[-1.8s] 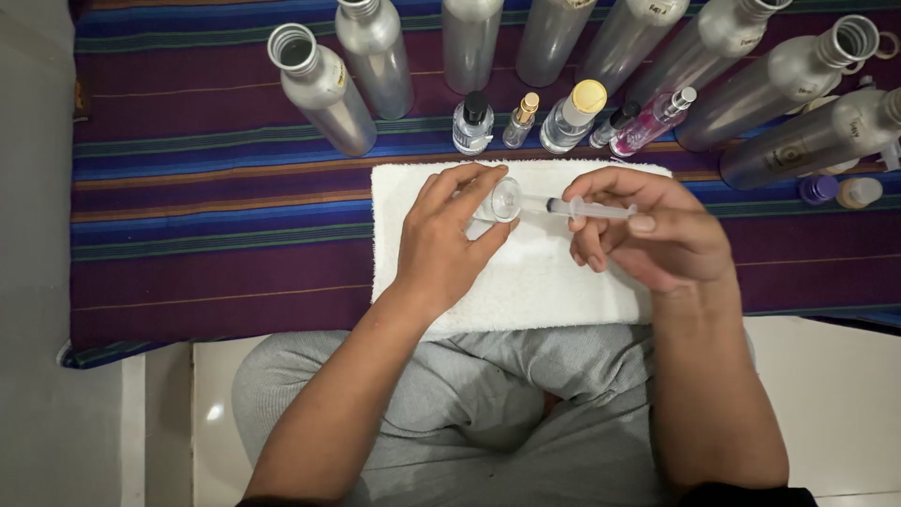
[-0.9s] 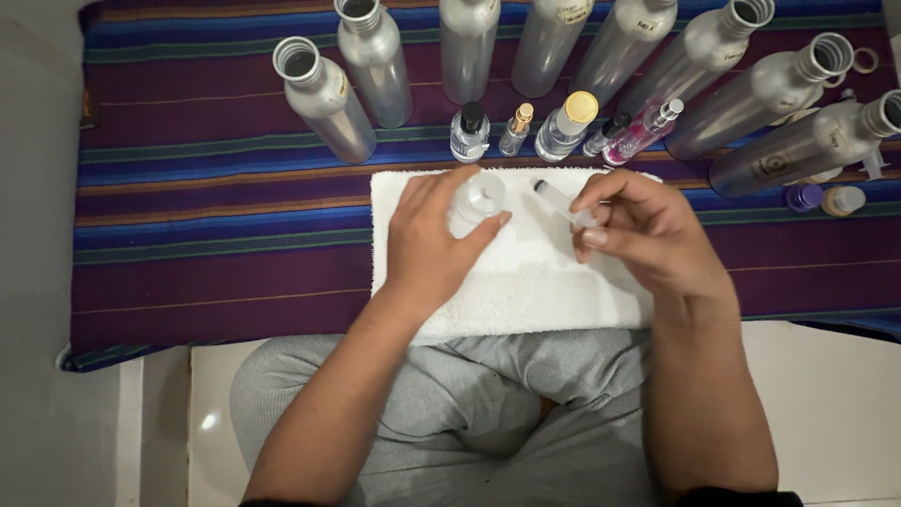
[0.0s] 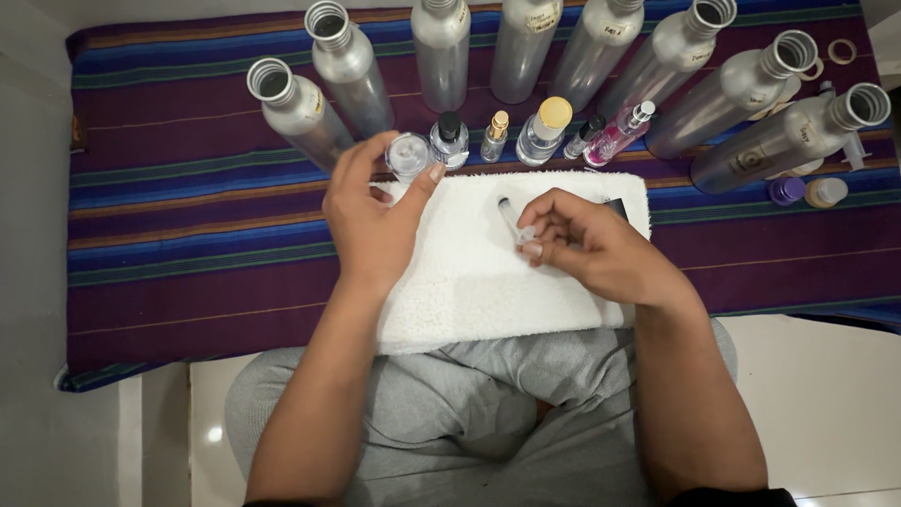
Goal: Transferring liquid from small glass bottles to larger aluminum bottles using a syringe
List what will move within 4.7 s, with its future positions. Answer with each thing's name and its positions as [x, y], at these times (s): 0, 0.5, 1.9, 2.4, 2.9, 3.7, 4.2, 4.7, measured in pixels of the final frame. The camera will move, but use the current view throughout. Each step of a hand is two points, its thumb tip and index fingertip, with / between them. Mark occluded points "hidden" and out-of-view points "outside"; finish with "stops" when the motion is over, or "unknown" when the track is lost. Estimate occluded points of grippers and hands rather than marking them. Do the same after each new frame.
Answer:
clear plastic syringe: [514, 221] [515, 211] [542, 218] [564, 195] [593, 202] [545, 209] [536, 204] [583, 184]
round clear glass perfume bottle: [408, 158] [448, 196] [511, 255] stops
open aluminum bottle: [300, 115] [300, 115] [316, 136] [464, 212] [477, 210] [479, 217] [474, 211] [472, 206]
left hand: [441, 171]/[396, 138] [480, 219]/[451, 165] [355, 161]/[289, 123] [472, 243]/[445, 183] [468, 236]/[459, 181] [477, 247]/[464, 188] [470, 243]/[459, 184] [472, 240]/[455, 179]
right hand: [529, 251]/[520, 229] [532, 246]/[523, 222] [545, 288]/[529, 240] [582, 225]/[572, 192] [626, 226]/[636, 209] [590, 226]/[565, 207] [612, 220]/[558, 203] [697, 210]/[641, 175]

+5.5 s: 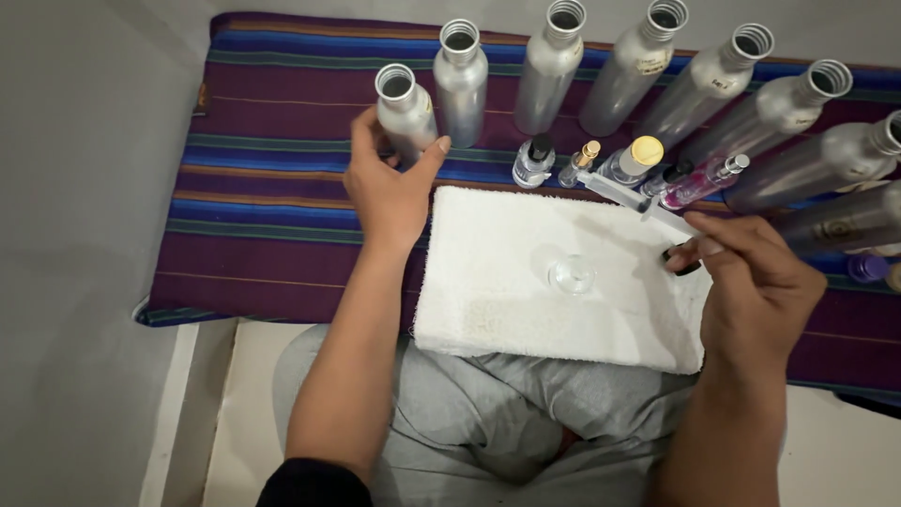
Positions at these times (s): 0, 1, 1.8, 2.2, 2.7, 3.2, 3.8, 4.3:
clear plastic syringe: [643, 206] [624, 248] [695, 258] [661, 265] [650, 270] [627, 270] [650, 247] [623, 251]
round clear glass perfume bottle: [570, 275] [570, 275] [557, 259] [555, 260] [555, 263] [557, 262] [565, 267] [563, 266]
left hand: [444, 148]/[391, 109] [576, 301]/[602, 208] [573, 276]/[586, 226] [568, 275]/[584, 227] [565, 275]/[585, 231] [568, 275]/[586, 231] [585, 285]/[586, 232] [588, 284]/[582, 232]
right hand: [708, 249]/[700, 222] [697, 326]/[637, 216] [865, 268]/[688, 231] [810, 263]/[651, 244] [763, 267]/[649, 254] [674, 269]/[645, 266] [690, 262]/[670, 250] [636, 283]/[629, 257]

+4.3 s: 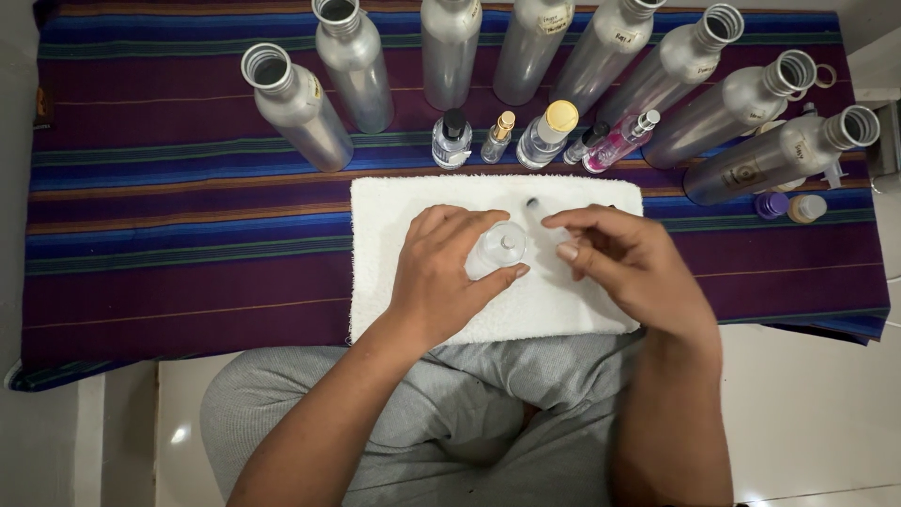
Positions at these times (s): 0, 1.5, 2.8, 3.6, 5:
round clear glass perfume bottle: [497, 248] [496, 237] [494, 249] [491, 238] [539, 245]
wide black perfume cap: hidden [574, 236] [535, 238] [565, 241] [585, 197]
left hand: [519, 265]/[506, 213] [514, 258]/[503, 202] [511, 260]/[514, 211] [500, 244]/[512, 208] [528, 263]/[523, 218]
right hand: [565, 256]/[556, 231] [568, 268]/[565, 224] [543, 258]/[547, 227] [543, 244]/[533, 214] [529, 267]/[512, 225]

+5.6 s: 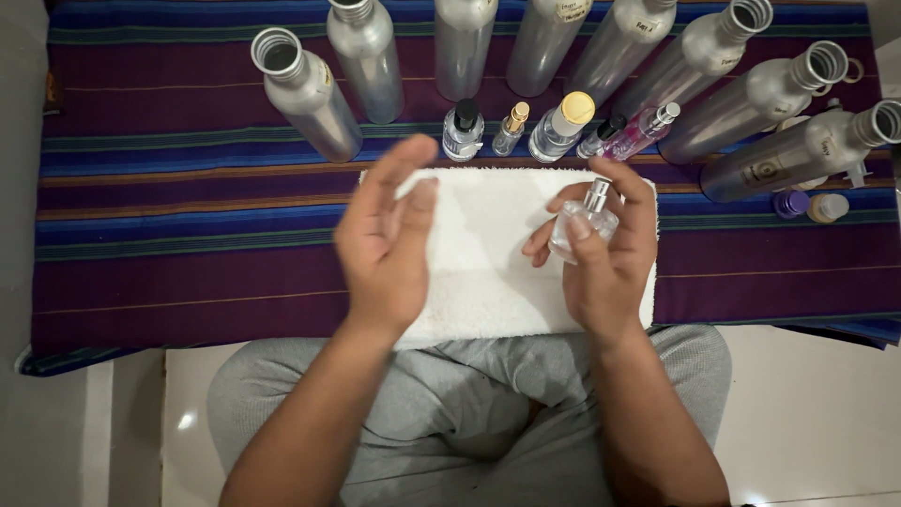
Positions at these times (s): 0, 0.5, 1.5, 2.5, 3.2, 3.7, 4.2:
round clear glass perfume bottle: [583, 230] [594, 229] [614, 229] [640, 235] [644, 234] [644, 231] [670, 228]
left hand: [432, 191]/[418, 146] [340, 178]/[329, 125] [338, 192]/[314, 118] [340, 189]/[314, 117] [347, 195]/[317, 122] [348, 190]/[322, 126] [357, 180]/[344, 111]
right hand: [572, 220]/[601, 164] [607, 206]/[611, 167] [611, 208]/[632, 169] [639, 213]/[660, 183] [648, 211]/[676, 186] [649, 206]/[672, 183] [672, 208]/[695, 174]

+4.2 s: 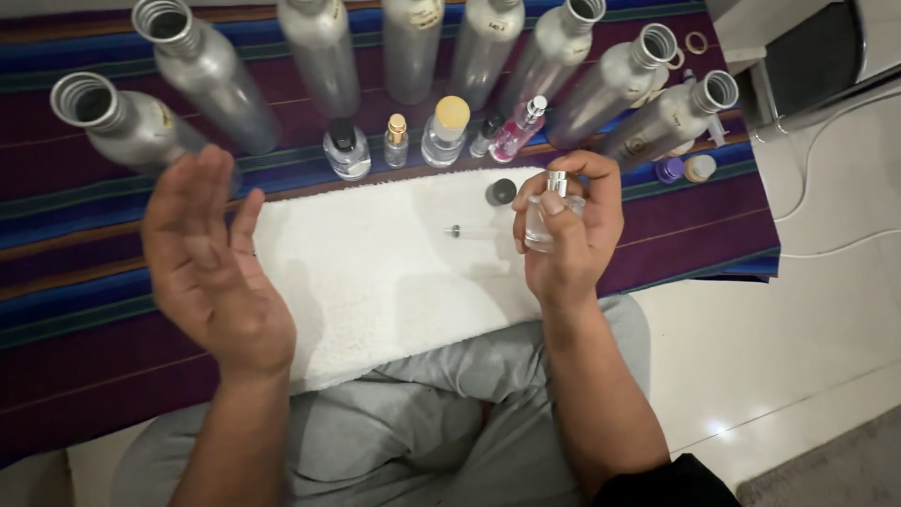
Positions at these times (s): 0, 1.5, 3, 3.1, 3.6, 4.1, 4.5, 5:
round clear glass perfume bottle: [553, 220] [427, 220] [410, 240] [407, 240] [409, 249] [315, 217] [294, 184] [285, 178]
wide black perfume cap: [501, 192] [501, 192] [452, 199] [447, 203] [434, 218] [339, 190] [294, 178] [279, 160]
left hand: [206, 241]/[182, 168] [406, 239]/[410, 210] [405, 245]/[401, 213] [402, 243]/[398, 213] [419, 262]/[398, 216] [348, 240]/[301, 169] [321, 201]/[276, 158] [335, 199]/[250, 140]
right hand: [550, 201]/[563, 165] [417, 236]/[430, 172] [461, 209]/[480, 182] [460, 215]/[472, 191] [446, 231]/[456, 206] [493, 210]/[476, 186] [481, 216]/[470, 200] [467, 224]/[460, 217]

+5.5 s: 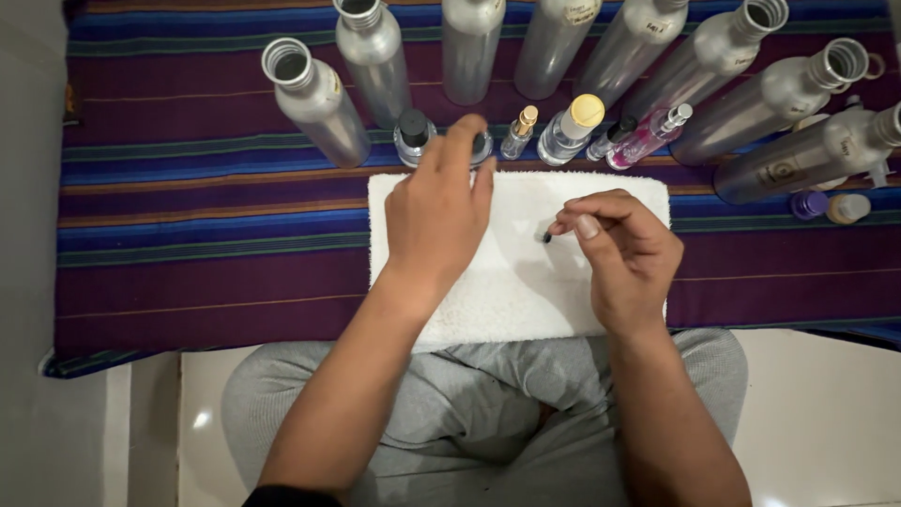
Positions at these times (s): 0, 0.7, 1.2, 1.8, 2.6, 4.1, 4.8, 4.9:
clear plastic syringe: [566, 245] [566, 245] [566, 245] [566, 245] [566, 245] [568, 233] [570, 203] [567, 205]
small clear glass bottle: [476, 148] [515, 243] [504, 259] [507, 259] [511, 254] [507, 247] stops
small black bottle cap: [495, 164] [519, 232] [529, 251] [538, 244] [655, 207] [639, 204] hidden hidden
open aluminum bottle: [470, 44] [470, 44] [470, 44] [470, 44] [470, 44] [473, 60] [447, 203] [454, 210]
left hand: [489, 164]/[480, 120] [522, 270]/[525, 210] [532, 277]/[516, 232] [527, 270]/[518, 226] [530, 270]/[522, 224] [501, 50]/outside [479, 228]/[432, 169] [467, 234]/[438, 173]
right hand: [581, 218]/[574, 207] [530, 244]/[533, 191] [534, 233]/[540, 211] [551, 243]/[541, 229] [626, 214]/[633, 198] [597, 274]/[571, 252] [576, 246]/[579, 218] [573, 255]/[579, 222]

